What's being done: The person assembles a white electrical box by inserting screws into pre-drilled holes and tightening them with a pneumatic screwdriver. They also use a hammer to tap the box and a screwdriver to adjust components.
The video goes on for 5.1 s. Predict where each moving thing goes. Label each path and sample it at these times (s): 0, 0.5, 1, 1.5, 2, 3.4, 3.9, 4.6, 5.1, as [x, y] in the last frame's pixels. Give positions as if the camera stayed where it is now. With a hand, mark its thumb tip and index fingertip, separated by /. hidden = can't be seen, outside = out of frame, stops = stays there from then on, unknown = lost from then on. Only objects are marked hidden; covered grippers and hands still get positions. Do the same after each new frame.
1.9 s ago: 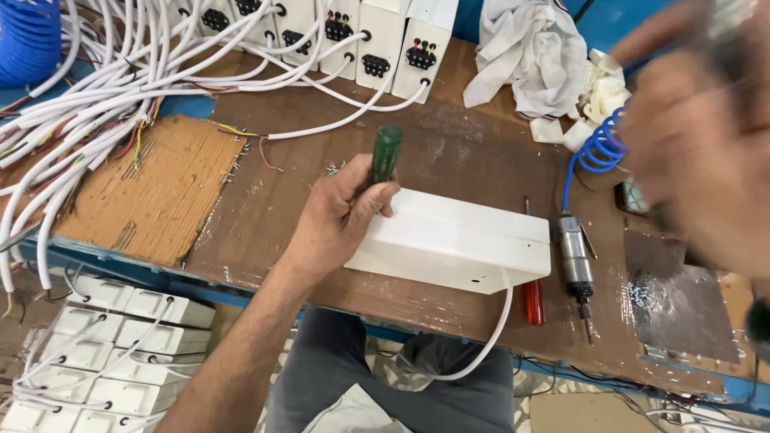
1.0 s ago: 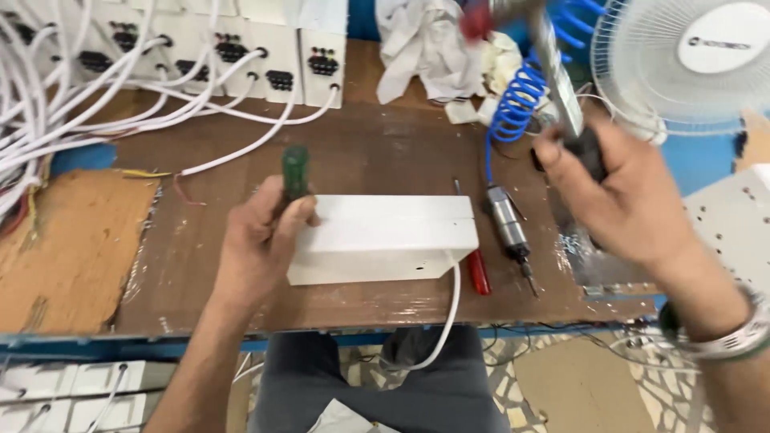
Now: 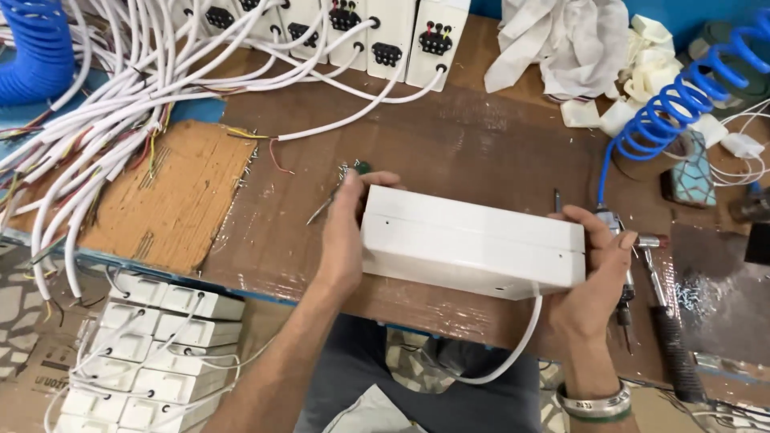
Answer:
white electrical box: [472, 244] [469, 234] [473, 236] [473, 239] [473, 230] [471, 230] [461, 234] [443, 232] [441, 232]
left hand: [348, 175]/[398, 179] [364, 173]/[400, 182] [372, 137]/[409, 174] [388, 144]/[408, 191] [327, 128]/[394, 136] [546, 270]/[508, 191] [558, 274]/[509, 199] [543, 268]/[502, 204] [544, 275]/[494, 205]
right hand: [636, 233]/[570, 207] [626, 243]/[573, 196] [618, 174]/[527, 203] [603, 182]/[520, 207] [674, 190]/[563, 178] [651, 231]/[580, 193] [624, 221]/[565, 209] [620, 233]/[603, 215] [741, 289]/[742, 291]

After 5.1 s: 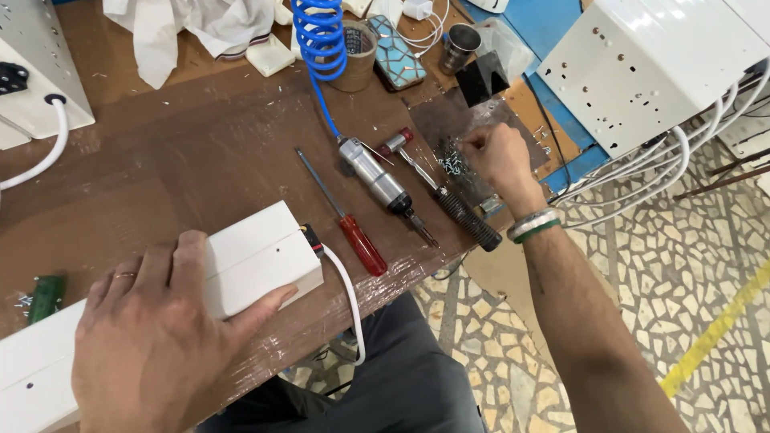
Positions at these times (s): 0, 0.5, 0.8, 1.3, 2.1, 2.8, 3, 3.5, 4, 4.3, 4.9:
white electrical box: [156, 319] [166, 312] [172, 304] [176, 306] [185, 293] [185, 290] [182, 294] [195, 282] [182, 290] [144, 308] [178, 292]
small silver screw: hidden hidden [401, 143] [224, 266] [222, 267] [219, 267] [219, 266] hidden hidden hidden [231, 243]
left hand: [287, 284]/[186, 251] [291, 282]/[182, 239] [286, 281]/[176, 240] [285, 281]/[179, 246] [290, 277]/[187, 243] [287, 271]/[187, 239] [279, 275]/[188, 246] [281, 278]/[205, 240] [269, 295]/[185, 248] [284, 288]/[215, 243] [286, 274]/[199, 235]
right hand: [466, 150]/[468, 150] [456, 153]/[461, 150] [411, 140]/[413, 137] [286, 250]/[269, 245] [285, 251]/[267, 243] [273, 247]/[263, 238] [272, 247]/[263, 241] [302, 238]/[296, 232] [261, 274]/[246, 266] [274, 258]/[267, 251] [280, 247]/[260, 238]

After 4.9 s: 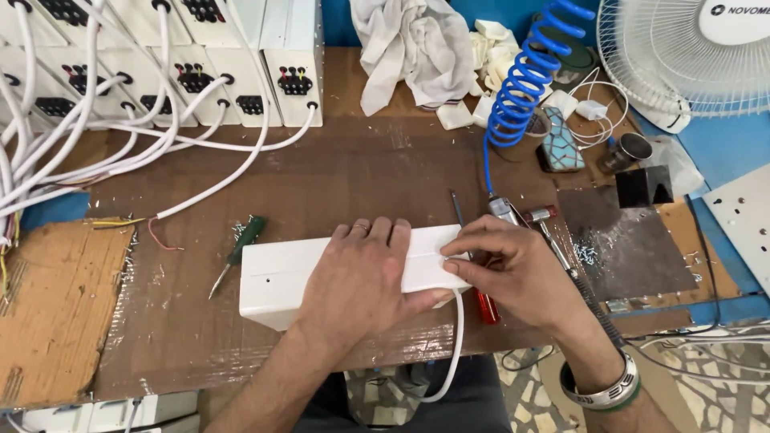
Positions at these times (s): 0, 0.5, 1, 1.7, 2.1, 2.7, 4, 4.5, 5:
white electrical box: [354, 274] [354, 274] [369, 266] [350, 273] stops
silver pneumatic screwdriver with blue coiled hose: [505, 214] [505, 214] [505, 214] [514, 234] [516, 222] [606, 199] [565, 190] [560, 201] [552, 217]
left hand: [449, 295]/[393, 237] [451, 291]/[393, 230] [441, 282]/[383, 227] [452, 289]/[395, 228] [444, 283]/[395, 226] [444, 281]/[391, 227] [449, 281]/[391, 222] stops
right hand: [454, 271]/[442, 257] [454, 263]/[445, 256] [485, 250]/[480, 229] [513, 262]/[547, 234] [507, 236]/[510, 220] [566, 180]/[564, 154] [543, 156]/[545, 148] [549, 159]/[553, 154] [551, 170]/[552, 157]

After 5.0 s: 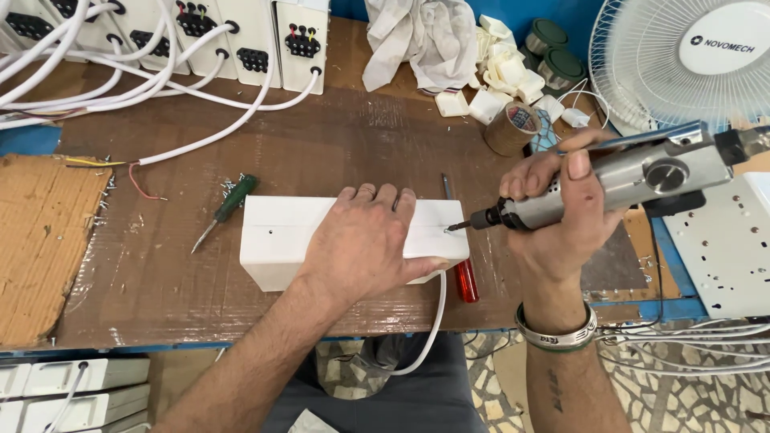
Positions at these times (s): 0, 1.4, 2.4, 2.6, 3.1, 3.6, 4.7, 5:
silver pneumatic screwdriver with blue coiled hose: [608, 183] [624, 182] [465, 163] stops
right hand: [574, 158]/[575, 146] [629, 146]/[615, 147] [460, 184]/[478, 151] [471, 199]/[469, 195] [478, 236]/[474, 240] [457, 242]/[449, 233] [449, 236]/[443, 225] [444, 238]/[442, 227]

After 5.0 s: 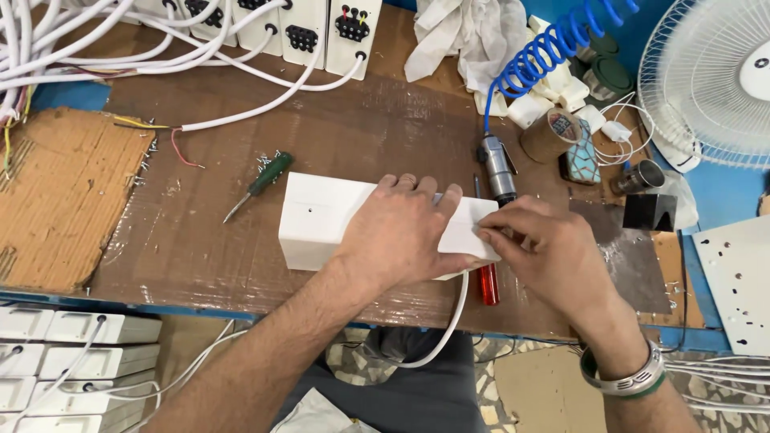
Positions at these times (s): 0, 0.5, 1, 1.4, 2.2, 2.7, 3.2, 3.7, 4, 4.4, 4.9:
silver pneumatic screwdriver with blue coiled hose: [498, 171] [498, 171] [498, 171] [498, 171] [498, 171] [498, 171] [595, 180] [686, 200] [687, 173] [675, 167] [659, 159]
right hand: [486, 238]/[485, 227] [492, 236]/[491, 228] [485, 246]/[495, 225] [494, 236]/[487, 228] [499, 220]/[510, 206] [480, 189]/[511, 182] [564, 183]/[561, 193] [653, 191]/[636, 158] [638, 153]/[615, 138] [623, 149]/[602, 133] [604, 143]/[587, 126]

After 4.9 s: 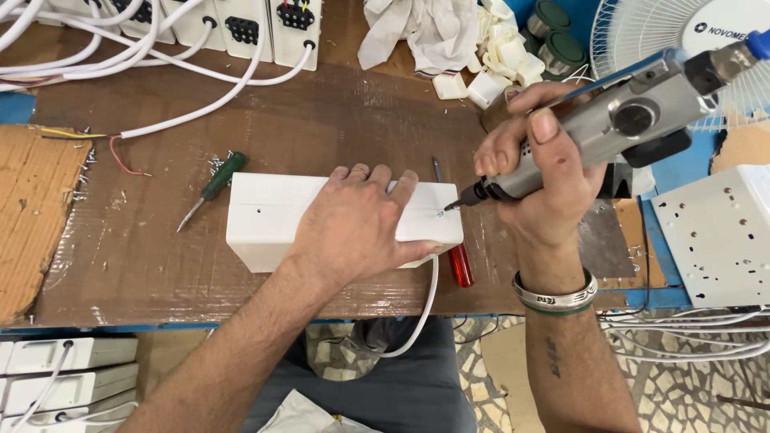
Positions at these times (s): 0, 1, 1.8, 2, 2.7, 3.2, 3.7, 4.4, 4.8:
silver pneumatic screwdriver with blue coiled hose: [590, 132] [544, 132] [506, 131] [492, 135] [493, 109] [451, 112] [448, 113] [449, 112] [455, 112]
right hand: [539, 119]/[523, 103] [495, 142]/[503, 119] [482, 162]/[503, 144] [479, 167]/[493, 139] [482, 149]/[489, 137] [444, 172]/[454, 139] [450, 173]/[462, 140] [447, 181]/[463, 149] [439, 169]/[452, 132]

